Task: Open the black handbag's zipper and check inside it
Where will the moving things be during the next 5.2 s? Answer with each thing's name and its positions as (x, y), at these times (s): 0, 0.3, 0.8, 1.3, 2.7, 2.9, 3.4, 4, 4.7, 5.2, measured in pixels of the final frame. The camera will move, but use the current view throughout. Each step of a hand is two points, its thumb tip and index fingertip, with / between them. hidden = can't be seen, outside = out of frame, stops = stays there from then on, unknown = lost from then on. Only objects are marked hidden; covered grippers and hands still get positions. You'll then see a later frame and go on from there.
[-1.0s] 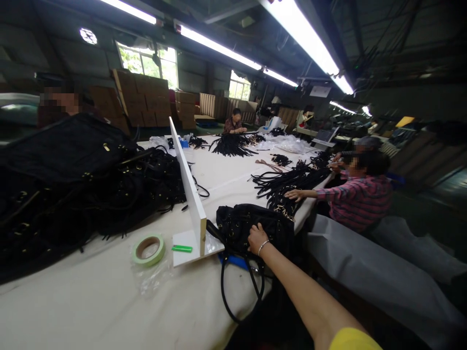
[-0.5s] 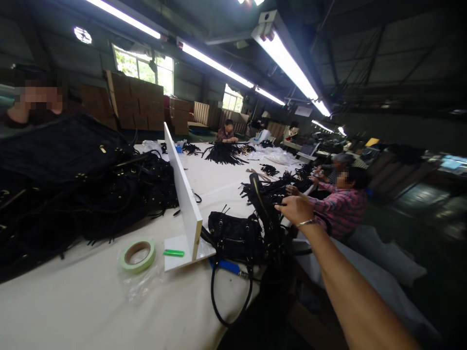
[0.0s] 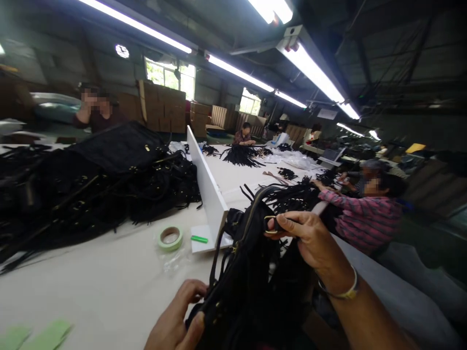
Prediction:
black handbag with gold zipper: (244, 277) (185, 302) (166, 308) (170, 305) (169, 320) (171, 320) (169, 325) (176, 328) (167, 349) outside
left hand: (196, 313)/(201, 291) outside/(159, 308) outside outside (137, 309)/(135, 321) (134, 319)/(133, 332) (130, 325)/(126, 340) (133, 337)/outside outside outside
right hand: (277, 215)/(271, 224) (217, 254)/(213, 259) (189, 286)/(196, 280) (183, 288)/(193, 298) (202, 315)/(192, 327) (203, 328)/(195, 347) outside outside outside outside

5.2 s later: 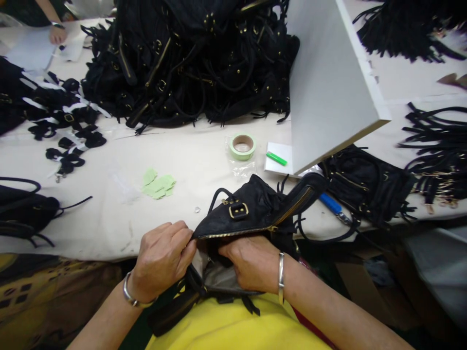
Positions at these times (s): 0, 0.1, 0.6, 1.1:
black handbag with gold zipper: (233, 238) (232, 238) (226, 235) (226, 227)
left hand: (194, 236)/(193, 241) (193, 234)/(190, 243) (192, 216)/(190, 227) (191, 212)/(191, 222)
right hand: (237, 267)/(228, 265) (236, 265)/(228, 261) (234, 269)/(228, 269) (211, 265)/(217, 255)

